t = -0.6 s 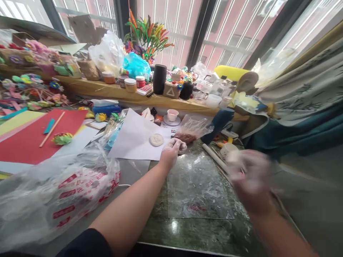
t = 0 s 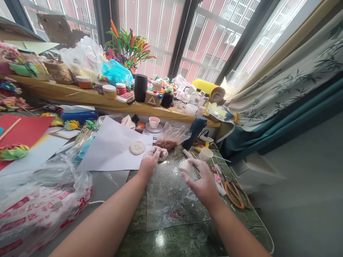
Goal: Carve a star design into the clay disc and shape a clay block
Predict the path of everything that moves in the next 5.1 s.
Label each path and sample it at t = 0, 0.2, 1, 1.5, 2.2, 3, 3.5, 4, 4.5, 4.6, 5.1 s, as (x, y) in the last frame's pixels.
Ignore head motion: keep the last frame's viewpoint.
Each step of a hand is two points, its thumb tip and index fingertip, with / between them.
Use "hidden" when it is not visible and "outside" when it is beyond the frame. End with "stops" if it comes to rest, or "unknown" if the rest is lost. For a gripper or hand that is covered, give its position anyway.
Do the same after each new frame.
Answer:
small pale clay block: (185, 167) (206, 163) (196, 155) (180, 173) (177, 177) (210, 152) (174, 177) (188, 164) (176, 175) stops
right hand: (185, 174)/(189, 160) (198, 170)/(202, 155) (202, 155)/(196, 154) (183, 177)/(185, 164) (181, 180)/(183, 168) (204, 156)/(209, 145) (175, 182)/(178, 168) (186, 169)/(191, 157) (176, 185)/(180, 169) (175, 184)/(177, 170) (176, 184)/(174, 174)

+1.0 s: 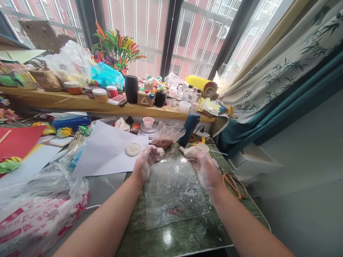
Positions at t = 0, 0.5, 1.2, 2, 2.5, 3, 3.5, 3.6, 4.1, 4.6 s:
small pale clay block: (191, 153) (177, 171) (174, 175) (204, 148) (172, 175) (183, 162) (173, 174) (173, 175) (173, 176) (201, 149)
right hand: (196, 152)/(190, 151) (180, 176)/(182, 162) (178, 178)/(179, 167) (197, 153)/(202, 142) (172, 181)/(175, 166) (181, 167)/(186, 155) (174, 183)/(177, 167) (173, 183)/(174, 169) (174, 183)/(171, 172) (205, 147)/(202, 146)

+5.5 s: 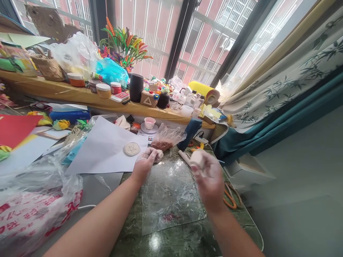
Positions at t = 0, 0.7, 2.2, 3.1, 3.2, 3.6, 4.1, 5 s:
small pale clay block: hidden (173, 181) (168, 178) (168, 178) (173, 179) (207, 152) (171, 177) (171, 180)

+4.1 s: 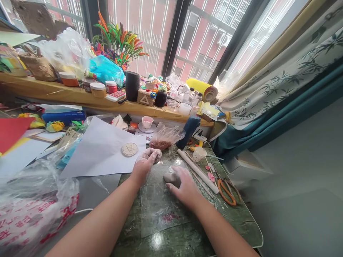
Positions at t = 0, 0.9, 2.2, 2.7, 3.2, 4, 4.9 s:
small pale clay block: (170, 178) (170, 181) (163, 177) (199, 145) (169, 178) (170, 179) (215, 148)
left hand: (159, 152)/(158, 157) (160, 154)/(159, 158) (167, 161)/(165, 166) (165, 159)/(164, 163) (164, 158)/(163, 164) (169, 159)/(166, 163) (168, 156)/(166, 161)
right hand: (170, 184)/(171, 171) (169, 186)/(172, 172) (169, 186)/(172, 173) (195, 157)/(199, 147) (172, 182)/(173, 173) (177, 183)/(177, 173) (204, 161)/(211, 147)

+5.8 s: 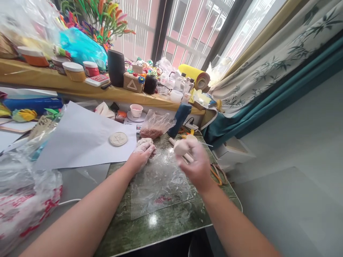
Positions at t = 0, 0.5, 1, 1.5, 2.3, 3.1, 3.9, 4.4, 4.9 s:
small pale clay block: (182, 148) (156, 170) (162, 160) (155, 173) (156, 170) (208, 133) (166, 157) (158, 168) (202, 134)
right hand: (174, 160)/(176, 148) (155, 177)/(154, 167) (166, 167)/(167, 163) (154, 178)/(151, 170) (157, 174)/(155, 167) (189, 147)/(202, 136) (164, 162)/(166, 152) (161, 175)/(163, 165) (193, 148)/(199, 136)

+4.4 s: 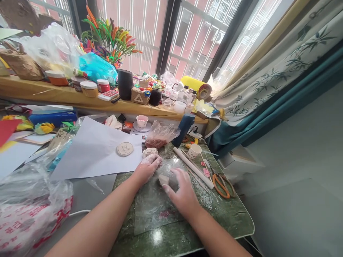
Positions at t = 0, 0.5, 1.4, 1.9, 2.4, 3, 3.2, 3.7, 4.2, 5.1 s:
small pale clay block: (164, 179) (206, 146) (182, 155) (163, 182) (211, 156) (164, 178) (165, 178) (164, 179) (158, 163) (153, 162)
left hand: (161, 160)/(160, 164) (161, 160)/(160, 165) (161, 160)/(160, 165) (161, 160)/(160, 165) (160, 159)/(159, 164) (162, 164)/(161, 168) (163, 162)/(162, 166) (171, 186)/(172, 177) (167, 159)/(160, 157) (155, 151)/(155, 156)
right hand: (167, 187)/(168, 176) (198, 161)/(203, 148) (190, 157)/(186, 155) (163, 186)/(164, 173) (199, 159)/(205, 145) (166, 184)/(163, 176) (169, 185)/(166, 174) (185, 173)/(182, 169) (180, 175)/(177, 171) (189, 149)/(191, 155)

